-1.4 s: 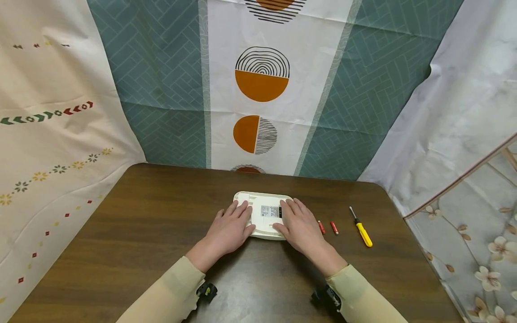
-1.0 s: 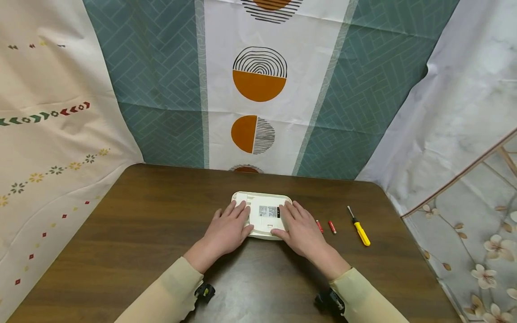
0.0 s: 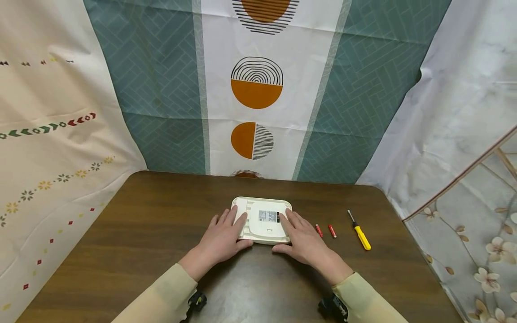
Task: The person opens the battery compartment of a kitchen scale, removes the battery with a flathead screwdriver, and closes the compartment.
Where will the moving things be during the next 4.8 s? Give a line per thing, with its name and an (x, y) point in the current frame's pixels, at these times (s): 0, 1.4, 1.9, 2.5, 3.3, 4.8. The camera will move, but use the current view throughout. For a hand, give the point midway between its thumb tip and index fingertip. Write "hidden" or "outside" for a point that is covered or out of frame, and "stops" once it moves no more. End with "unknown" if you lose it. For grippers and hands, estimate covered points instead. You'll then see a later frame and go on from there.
pale green and white kitchen scale: (263, 220) (263, 218) (266, 216) (264, 219) (260, 227) (258, 238)
left hand: (246, 229) (247, 228) (248, 218) (244, 207) (235, 207) (232, 219)
right hand: (275, 231) (273, 228) (282, 220) (284, 207) (280, 211) (273, 242)

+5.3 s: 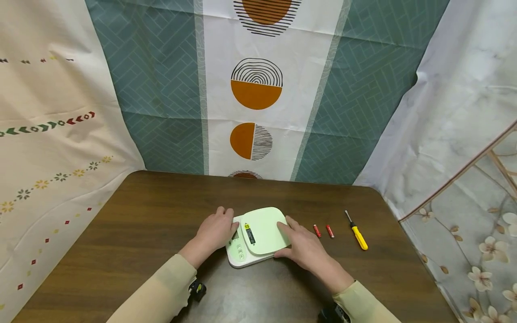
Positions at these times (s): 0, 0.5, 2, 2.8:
pale green and white kitchen scale: (258, 236) (260, 229) (264, 222) (263, 220)
left hand: (232, 222) (230, 224) (255, 226) (260, 235)
right hand: (274, 241) (279, 228) (266, 224) (263, 218)

